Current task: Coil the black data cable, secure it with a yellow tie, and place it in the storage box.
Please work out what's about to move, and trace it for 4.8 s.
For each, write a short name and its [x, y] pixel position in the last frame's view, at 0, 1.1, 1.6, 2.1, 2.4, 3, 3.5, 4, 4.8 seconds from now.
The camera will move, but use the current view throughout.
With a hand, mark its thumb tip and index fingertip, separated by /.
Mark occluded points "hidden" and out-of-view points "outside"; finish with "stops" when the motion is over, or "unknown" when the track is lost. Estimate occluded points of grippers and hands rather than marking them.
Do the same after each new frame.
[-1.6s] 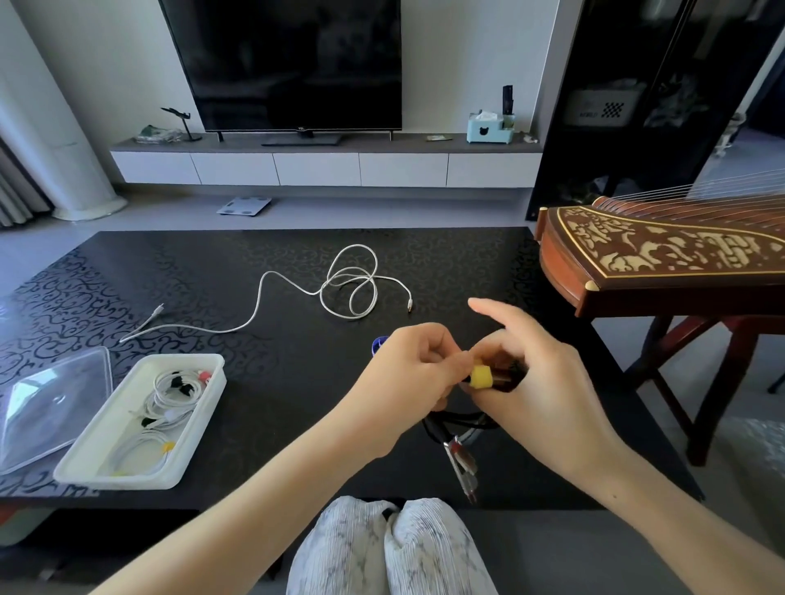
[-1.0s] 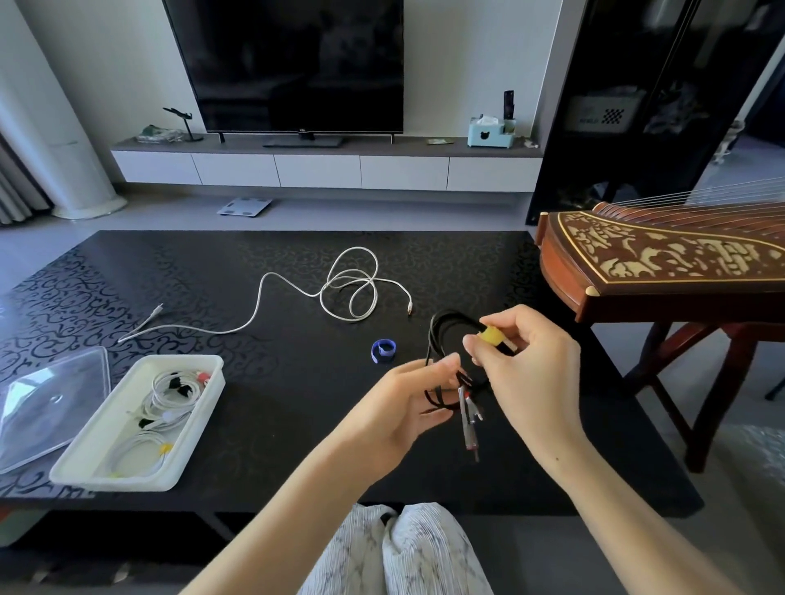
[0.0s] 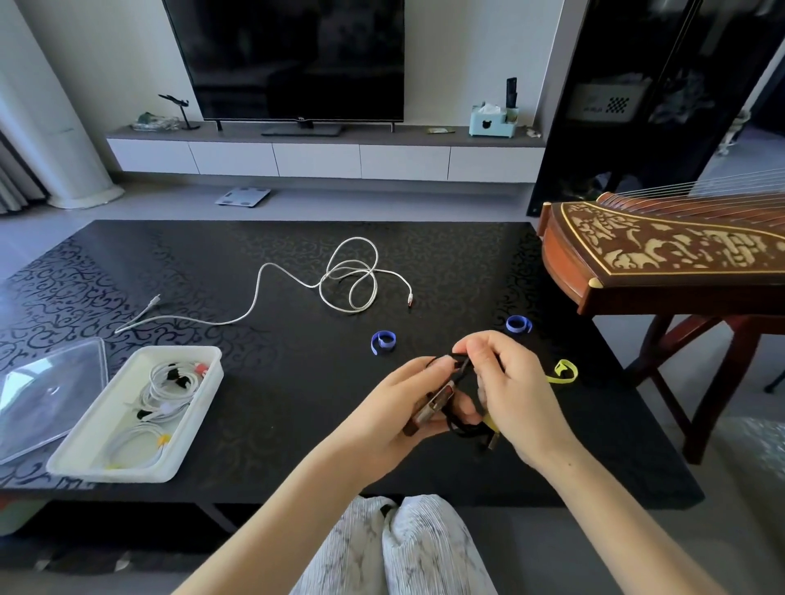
black data cable: [464, 405] [454, 398] [436, 375] [427, 360] [439, 361] [443, 359] [447, 356] [441, 354] [460, 381]
yellow cable tie: [492, 422] [476, 424] [442, 398] [434, 380] [443, 383] hidden hidden [437, 378] [432, 397]
yellow cable tie: [563, 372] [563, 372] [566, 364] [518, 334] [437, 367] [435, 345] [432, 326] [424, 311] [454, 341]
left hand: [454, 361]/[470, 367] [443, 365]/[470, 356] [420, 345]/[434, 349] [407, 333]/[423, 336] [420, 335]/[436, 341] [427, 339]/[441, 348] [428, 345]/[430, 354] [420, 312]/[442, 333] [446, 336]/[449, 371]
right hand: [469, 338]/[448, 354] [461, 351]/[450, 353] [528, 372]/[521, 382] [514, 348]/[517, 363] [463, 398]/[473, 399] [452, 353]/[464, 373] [448, 359]/[462, 382] [463, 368]/[464, 381] [450, 329]/[454, 286]

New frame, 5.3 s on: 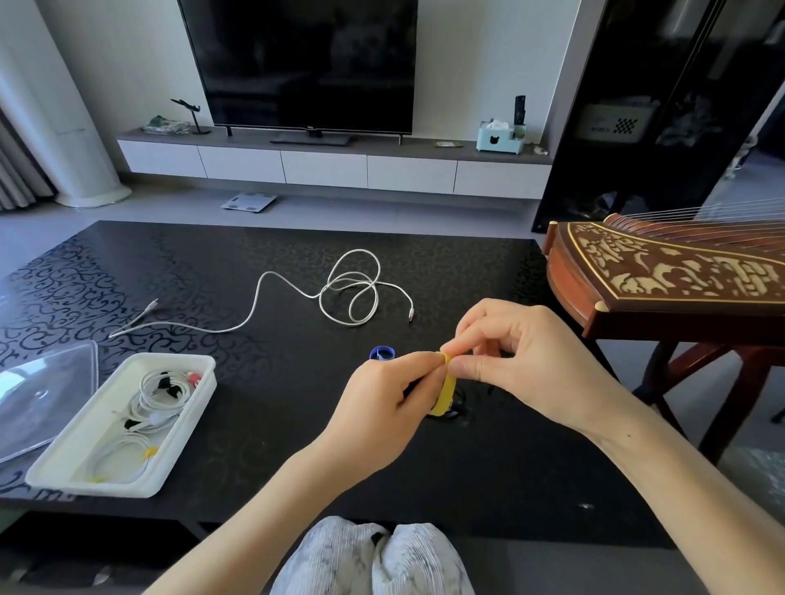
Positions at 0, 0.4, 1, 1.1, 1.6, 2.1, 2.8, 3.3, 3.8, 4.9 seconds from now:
black data cable: [451, 405] [455, 404] [450, 394] [446, 393] [435, 397] [434, 418] [447, 435] [430, 421] [423, 435] [413, 425]
yellow cable tie: [426, 420] [424, 414] [420, 406] [414, 403] hidden hidden [422, 451] [417, 434] hidden [442, 445]
yellow cable tie: [445, 386] [446, 385] [446, 357] [445, 353] [436, 385] [447, 379] [446, 372] [441, 377] [449, 371] [452, 405]
left hand: [439, 368]/[431, 395] [445, 363]/[452, 381] [431, 353]/[429, 396] [432, 344]/[421, 393] [414, 362]/[434, 408] [423, 389]/[408, 431] [436, 377]/[434, 429] [419, 360]/[417, 413] [434, 380]/[447, 418] [419, 367]/[425, 400]
right hand: [442, 366]/[435, 359] [443, 356]/[447, 363] [452, 315]/[460, 329] [453, 310]/[461, 326] [451, 362]/[455, 384] [456, 311]/[458, 328] [457, 293]/[448, 308] [428, 377]/[421, 372] [458, 347]/[439, 345] [442, 406]/[425, 392]

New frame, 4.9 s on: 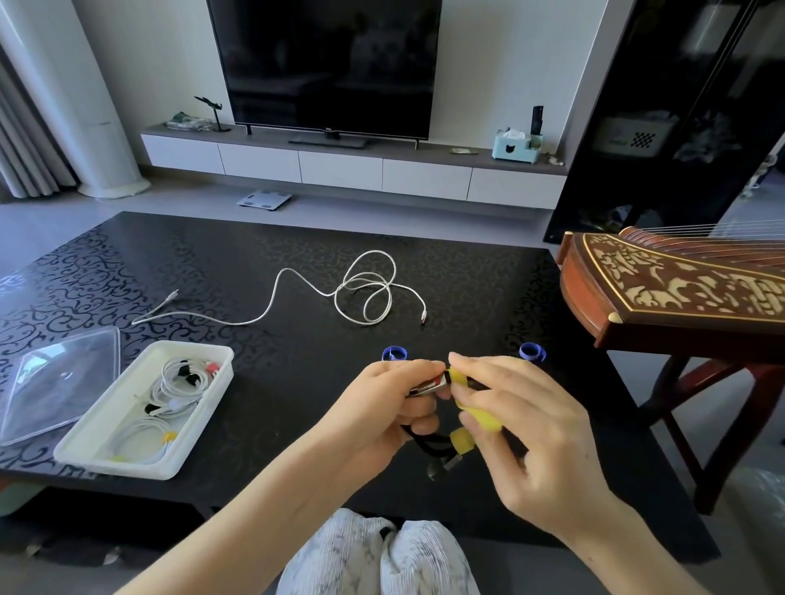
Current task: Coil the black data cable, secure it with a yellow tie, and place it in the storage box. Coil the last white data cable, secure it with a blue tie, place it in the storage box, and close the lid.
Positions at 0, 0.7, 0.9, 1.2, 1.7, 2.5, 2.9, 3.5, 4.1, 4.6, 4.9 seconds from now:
black data cable: [434, 420] [466, 407] [462, 401] [463, 401] [447, 417] [448, 419] [439, 435] [345, 398] [149, 413] [164, 427] [150, 426]
yellow cable tie: [461, 440] [473, 437] [461, 429] [451, 426] [458, 444] [448, 450] [440, 465] [358, 418] [161, 425] [167, 439] [166, 439]
yellow cable tie: [472, 402] [470, 398] [465, 397] [480, 380] [467, 398] [466, 389] [460, 399] [346, 367] [145, 390] [165, 407] [164, 408]
left hand: [440, 365]/[447, 396] [481, 350]/[465, 390] [496, 363]/[474, 388] [487, 369]/[476, 391] [454, 362]/[448, 393] [460, 370]/[446, 410] [455, 382]/[438, 422] [318, 379]/[335, 378] [120, 400]/[127, 401] [130, 391]/[141, 401] [245, 355]/[248, 370]
right hand: [463, 402]/[446, 389] [460, 389]/[444, 359] [466, 388]/[450, 361] [499, 366]/[455, 346] [467, 388]/[455, 368] [446, 399]/[442, 373] [449, 397]/[456, 363] [345, 383]/[349, 369] [248, 384]/[246, 385] [276, 384]/[270, 390] [378, 369]/[374, 376]

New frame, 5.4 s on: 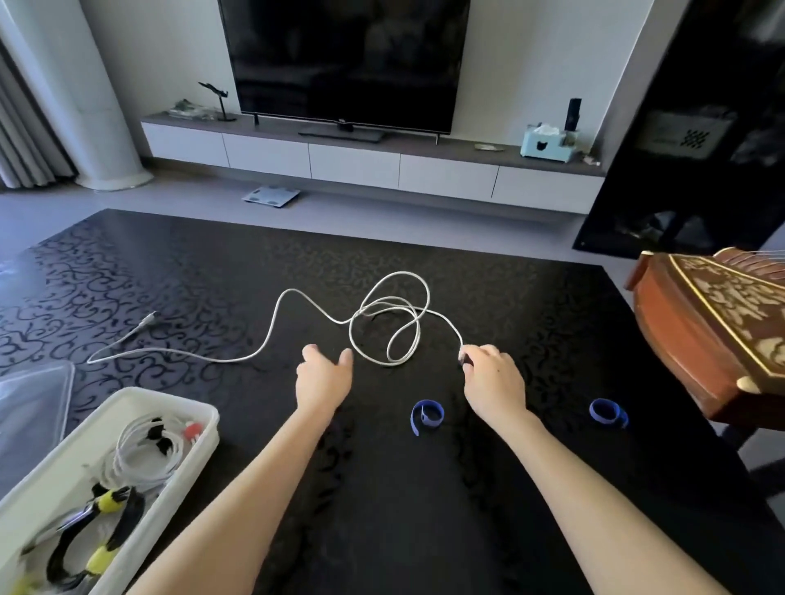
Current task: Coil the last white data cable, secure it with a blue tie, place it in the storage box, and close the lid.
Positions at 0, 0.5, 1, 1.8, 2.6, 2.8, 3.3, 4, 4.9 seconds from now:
long white data cable: [365, 318] [373, 318] [474, 353] [565, 464] [602, 506] [617, 458] [542, 451] [633, 489] [569, 393]
left hand: [347, 349]/[315, 347] [277, 326]/[277, 327] [428, 308]/[429, 290] [685, 415]/[658, 532] [566, 480]/[662, 499] unknown
right hand: [469, 361]/[464, 346] [460, 347]/[461, 348] [536, 310]/[531, 324] [571, 561]/[617, 491] [650, 441]/[605, 452] [571, 526]/[565, 537] outside outside [717, 503]/[661, 511]

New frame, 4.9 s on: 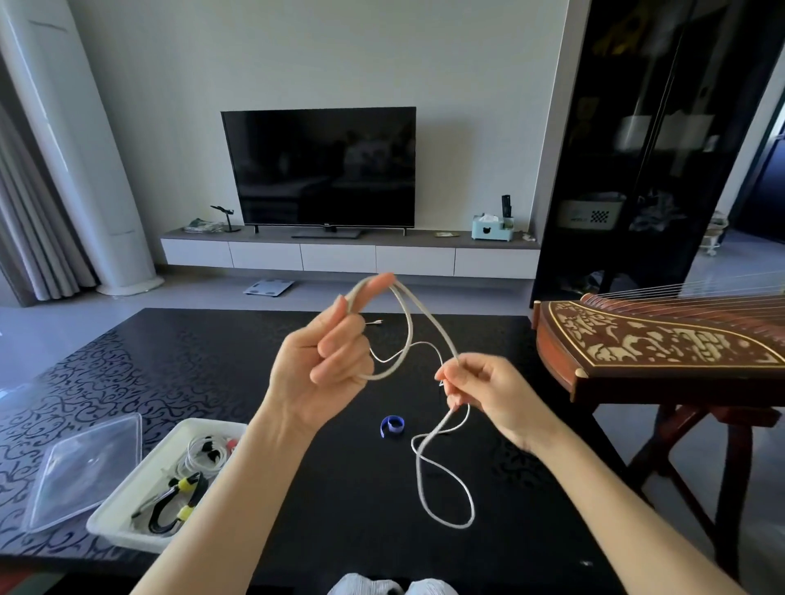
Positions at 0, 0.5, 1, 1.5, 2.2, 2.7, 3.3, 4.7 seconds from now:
long white data cable: [411, 350] [387, 348] [428, 380] [396, 321] [394, 337] [431, 375] [375, 322] [402, 375]
left hand: [365, 304]/[404, 283] [367, 282]/[380, 264] [412, 361]/[442, 370] [352, 274]/[376, 263] [412, 300]/[431, 297] [413, 353]/[447, 365] [334, 289]/[347, 287] [402, 345]/[421, 359]
right hand: [443, 368]/[436, 381] [411, 401]/[418, 422] [429, 338]/[429, 334] [443, 379]/[432, 380] [433, 427]/[435, 437] [446, 323]/[453, 317] [459, 393]/[461, 390] [395, 342]/[384, 355]

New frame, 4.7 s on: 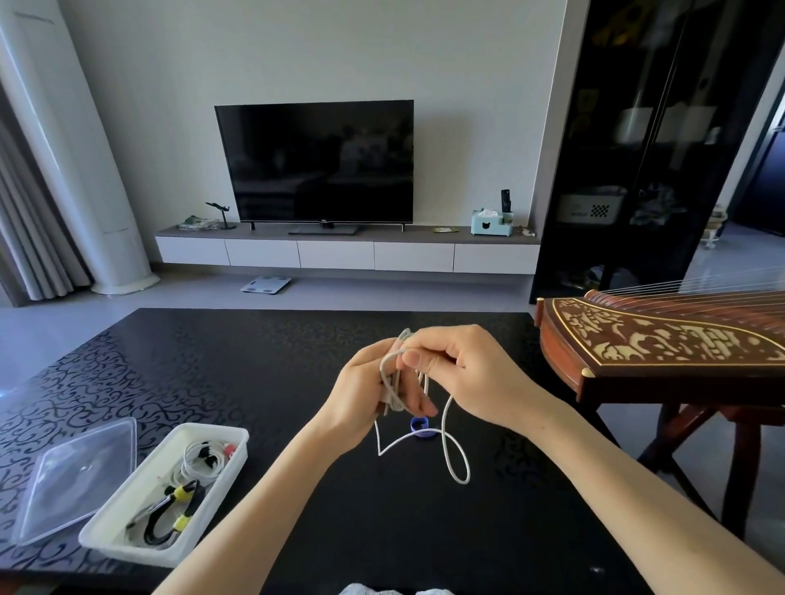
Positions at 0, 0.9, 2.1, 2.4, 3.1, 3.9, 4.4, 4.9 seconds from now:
long white data cable: [407, 383] [378, 335] [383, 356] [377, 354] [337, 309] [377, 358] [348, 336] [353, 350]
left hand: [407, 350]/[427, 365] [345, 302]/[363, 302] [380, 335]/[390, 353] [363, 327]/[372, 341] [306, 282]/[317, 288] [377, 335]/[380, 344] [319, 300]/[342, 310] [350, 309]/[355, 333]
right hand: [401, 349]/[389, 362] [445, 374]/[438, 382] [384, 341]/[392, 327] [391, 318]/[393, 317] [373, 392]/[363, 407] [369, 317]/[390, 312] [407, 405]/[400, 423] [384, 413]/[390, 422]

